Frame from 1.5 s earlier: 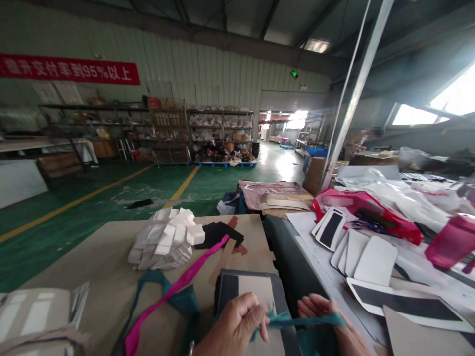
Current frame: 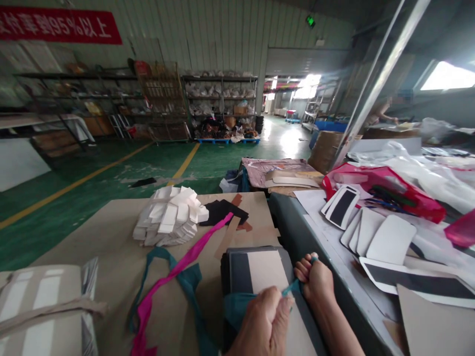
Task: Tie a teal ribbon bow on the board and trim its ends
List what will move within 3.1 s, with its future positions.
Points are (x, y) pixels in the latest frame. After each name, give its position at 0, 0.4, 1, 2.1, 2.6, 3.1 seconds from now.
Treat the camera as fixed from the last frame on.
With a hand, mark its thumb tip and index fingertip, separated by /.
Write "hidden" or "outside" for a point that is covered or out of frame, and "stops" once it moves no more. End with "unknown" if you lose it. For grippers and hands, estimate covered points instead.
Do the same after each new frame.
teal ribbon: (288, 291) (281, 295) (258, 285) (304, 298) (298, 305) (320, 341)
stack of dark grey and beige boards: (263, 302) (276, 317) (285, 336) (299, 341) (295, 339) (285, 336)
left hand: (286, 290)/(286, 321) (270, 278)/(260, 306) (263, 261)/(261, 264) (294, 305)/(284, 331) (288, 287)/(279, 312) (291, 316)/(293, 316)
right hand: (310, 246)/(309, 259) (300, 241)/(293, 251) (278, 292)/(272, 287) (317, 239)/(306, 248) (337, 254)/(326, 272) (347, 333)/(327, 347)

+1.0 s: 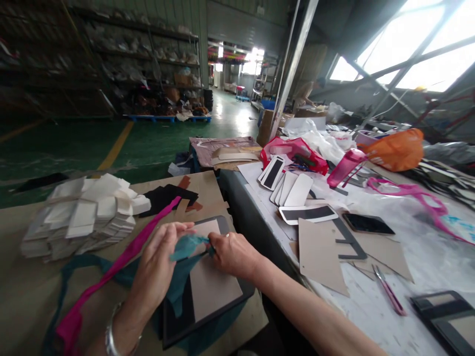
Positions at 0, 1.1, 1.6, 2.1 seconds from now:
teal ribbon: (189, 249) (232, 245) (227, 252) (236, 269)
left hand: (185, 227)/(190, 230) (218, 253)/(212, 274) (215, 241)/(211, 263) (223, 262)/(226, 261)
right hand: (211, 249)/(209, 246) (247, 198)/(239, 208) (258, 206)/(251, 221) (242, 255)/(232, 270)

